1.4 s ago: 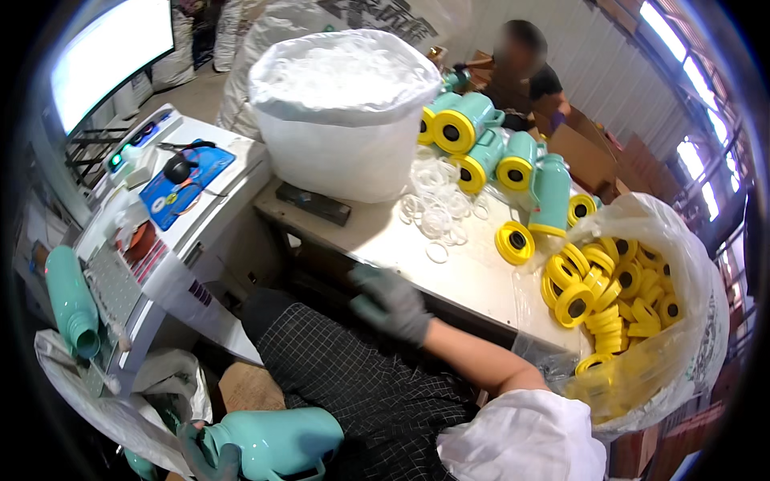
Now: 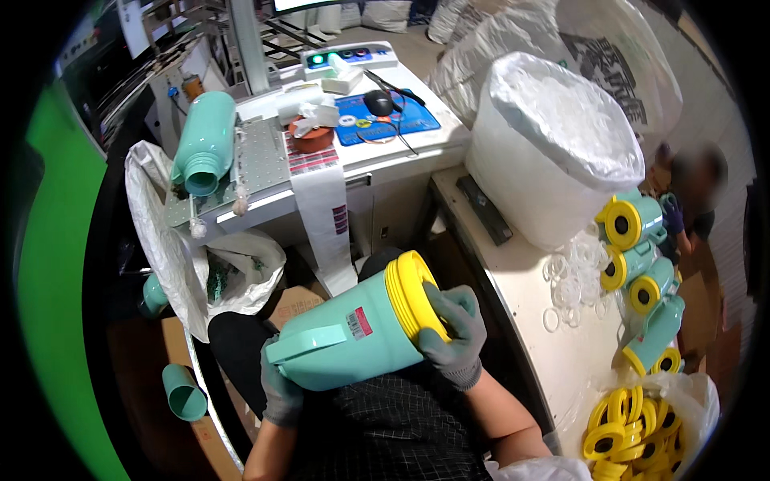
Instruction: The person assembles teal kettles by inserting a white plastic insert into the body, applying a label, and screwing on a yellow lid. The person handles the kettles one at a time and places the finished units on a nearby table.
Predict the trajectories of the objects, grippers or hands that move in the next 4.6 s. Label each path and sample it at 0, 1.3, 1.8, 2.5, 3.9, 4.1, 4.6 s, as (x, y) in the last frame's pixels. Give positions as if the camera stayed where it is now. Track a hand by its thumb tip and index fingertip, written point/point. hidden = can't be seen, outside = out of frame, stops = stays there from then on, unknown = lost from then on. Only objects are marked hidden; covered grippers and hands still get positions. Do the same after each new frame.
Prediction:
teal kettle: (343, 337) (664, 224) hidden hidden hidden hidden hidden
teal kettle: (154, 293) (154, 293) (154, 293) (154, 293) (351, 372) (348, 386) (347, 359)
yellow lid: (417, 297) (632, 271) hidden hidden hidden hidden hidden
teal plastic sprue: hidden hidden hidden hidden (346, 399) (348, 398) (346, 361)
left hand: (275, 346)/(286, 335) (386, 379)/(383, 347) (351, 374)/(342, 349) (186, 321)/(170, 322) (375, 448)/(373, 440) (359, 426)/(345, 366) (378, 383)/(341, 308)
right hand: (412, 333)/(428, 291) (657, 273)/(653, 249) (423, 316)/(410, 307) (428, 328)/(429, 320) (353, 323)/(334, 304) (354, 347)/(338, 353) (397, 339)/(381, 324)

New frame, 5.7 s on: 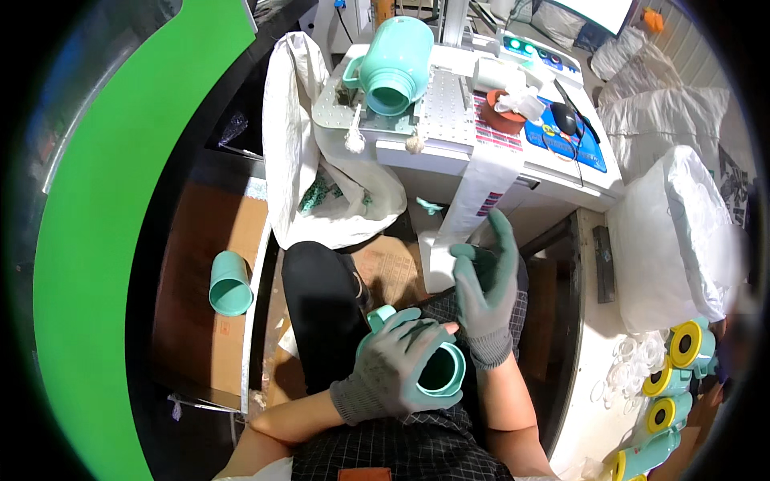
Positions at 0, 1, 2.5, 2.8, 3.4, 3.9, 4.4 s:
teal kettle: (415, 358) (434, 345) (401, 333) (402, 335) (449, 374) (436, 354) (440, 356)
white plastic ring: (598, 391) (594, 351) hidden hidden (494, 380) hidden hidden
left hand: (457, 394)/(451, 325) (454, 364)/(477, 291) (425, 327)/(430, 309) (428, 327)/(431, 312) (481, 379)/(490, 359) (453, 316)/(469, 299) (426, 201)/(414, 193)
right hand: (463, 266)/(492, 222) (578, 363)/(581, 358) (414, 355)/(431, 341) (416, 358)/(435, 350) (443, 400)/(472, 368) (446, 388)/(476, 353) (546, 341)/(557, 324)

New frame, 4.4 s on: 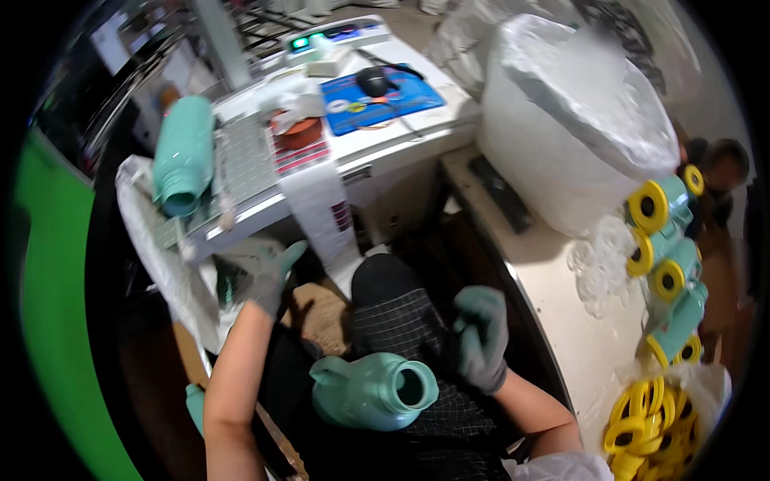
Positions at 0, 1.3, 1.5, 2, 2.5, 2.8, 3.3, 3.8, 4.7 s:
teal kettle: (183, 153) (183, 153) (183, 153) (183, 153) (183, 153) (183, 153) (170, 152) (268, 415) (322, 407)
teal kettle: (373, 391) (373, 391) (373, 391) (356, 359) (329, 383) (334, 381) (363, 240) (165, 183) (168, 159)
red barcode label: (339, 208) (318, 268) (317, 311) (321, 406) (290, 383) (304, 383) (346, 182) hidden hidden
left hand: (292, 249)/(283, 247) (324, 276)/(318, 268) (397, 411)/(392, 400) (333, 421)/(324, 414) (278, 391)/(281, 393) (277, 399)/(250, 386) (183, 216)/(179, 181) (288, 423)/(219, 390) (330, 411)/(288, 374)
right hand: (454, 328)/(456, 304) (381, 234)/(383, 208) (444, 327)/(428, 342) (435, 398)/(429, 356) (407, 428)/(414, 371) (407, 425)/(406, 370) (451, 322)/(473, 240) (219, 230)/(201, 169) (196, 211)/(174, 171)

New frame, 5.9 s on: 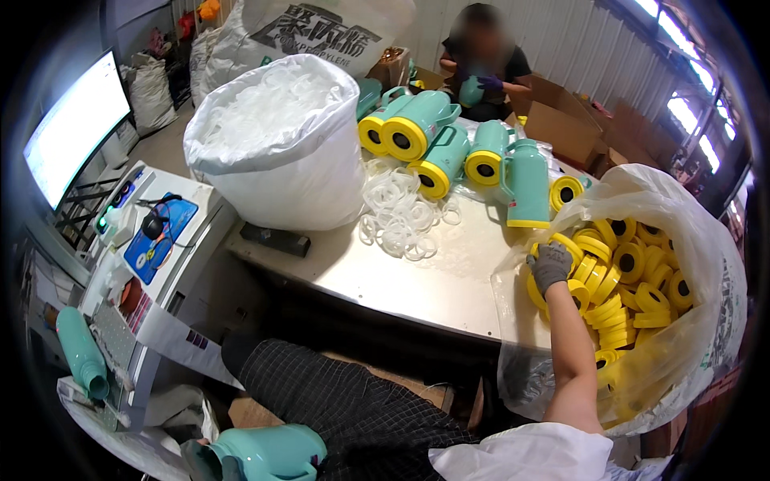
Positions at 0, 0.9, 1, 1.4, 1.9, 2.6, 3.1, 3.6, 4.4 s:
teal kettle: (265, 455) (259, 425) (257, 429) (237, 432) (293, 397) (511, 172) hidden hidden (524, 193)
teal kettle: outside outside outside outside outside outside outside outside (226, 449)
yellow lid: (556, 250) (278, 373) (277, 377) (264, 378) (327, 329) (506, 214) hidden hidden (528, 230)
left hand: (226, 456)/(195, 437) (245, 450)/(237, 441) (244, 454)/(236, 445) (220, 466)/(206, 451) (278, 451)/(218, 432) (273, 435)/(243, 419) outside outside outside
right hand: (532, 258)/(543, 252) (295, 411)/(268, 369) (296, 412)/(269, 372) (284, 399)/(266, 366) (347, 323)/(328, 335) (514, 188)/(509, 184) (289, 392)/(274, 379) (306, 297)/(315, 297) (259, 430)/(230, 385)

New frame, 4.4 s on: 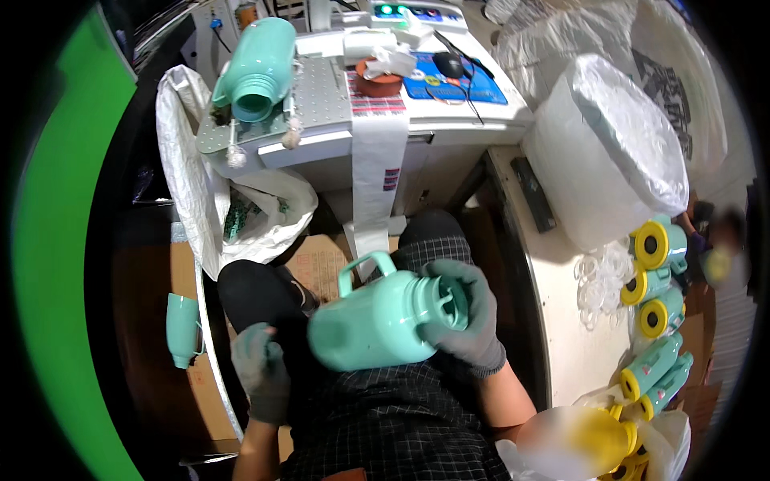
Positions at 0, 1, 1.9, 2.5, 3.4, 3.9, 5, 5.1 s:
teal kettle: (383, 320) (348, 341) (413, 330) (429, 335) (402, 321) (417, 322) (419, 312) (419, 312)
white plastic ring: hidden hidden hidden (604, 287) (395, 315) hidden hidden hidden
red barcode label: hidden hidden hidden hidden (401, 173) (401, 173) (419, 184) (415, 184)
teal plastic sprue: (448, 302) (591, 325) hidden hidden hidden hidden hidden hidden
left hand: (294, 341)/(276, 323) (399, 371)/(389, 302) (393, 348)/(411, 296) (405, 345)/(425, 294) (391, 354)/(394, 330) (393, 309)/(395, 295) (384, 206)/(389, 189) (385, 207)/(386, 191)
right hand: (421, 328)/(434, 264) (537, 322)/(540, 308) (597, 316)/(602, 307) (594, 285)/(598, 283) (402, 369)/(408, 331) (392, 354)/(402, 333) (432, 202)/(432, 184) (421, 194)/(414, 180)

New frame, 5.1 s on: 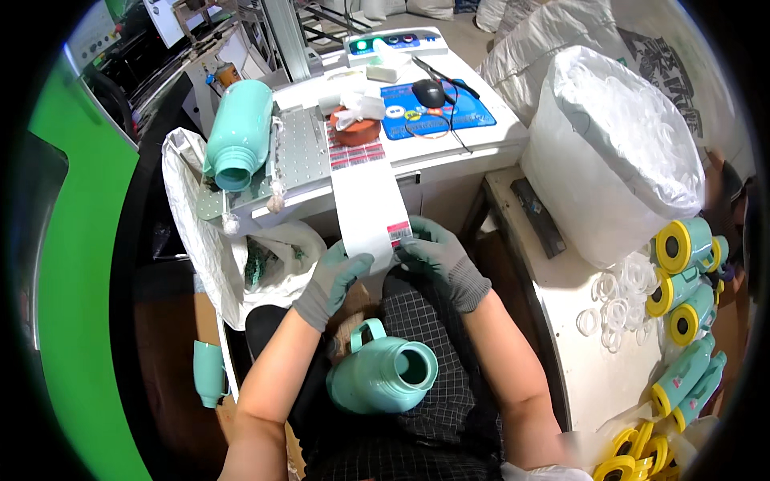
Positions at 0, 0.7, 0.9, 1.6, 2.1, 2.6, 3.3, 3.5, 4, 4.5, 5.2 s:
teal kettle: (239, 133) (239, 133) (239, 133) (239, 133) (239, 133) (227, 130) (295, 406) (294, 405) (323, 389) (342, 365) (318, 368)
teal kettle: (379, 375) (379, 375) (379, 375) (320, 384) (336, 379) (428, 244) (210, 145) (225, 136) (236, 136) stops
red barcode label: (398, 231) (389, 269) (382, 360) (291, 370) (308, 365) (412, 180) hidden hidden hidden hidden hidden
left hand: (368, 261)/(373, 241) (381, 279)/(374, 272) (393, 374)/(382, 359) (285, 373)/(289, 371) (273, 383)/(260, 372) (247, 189)/(256, 159) (325, 412)/(292, 360) (325, 414)/(296, 363) (283, 401)/(274, 344) (309, 363)/(283, 307) (327, 379)/(284, 353)
right hand: (403, 242)/(398, 226) (424, 243)/(416, 233) (472, 336)/(453, 338) (409, 426)/(418, 372) (412, 431)/(422, 372) (501, 326)/(524, 251) (234, 191)/(210, 145) (240, 193)/(223, 148) (387, 298)/(391, 269) (512, 353)/(499, 336) (405, 411)/(404, 398)

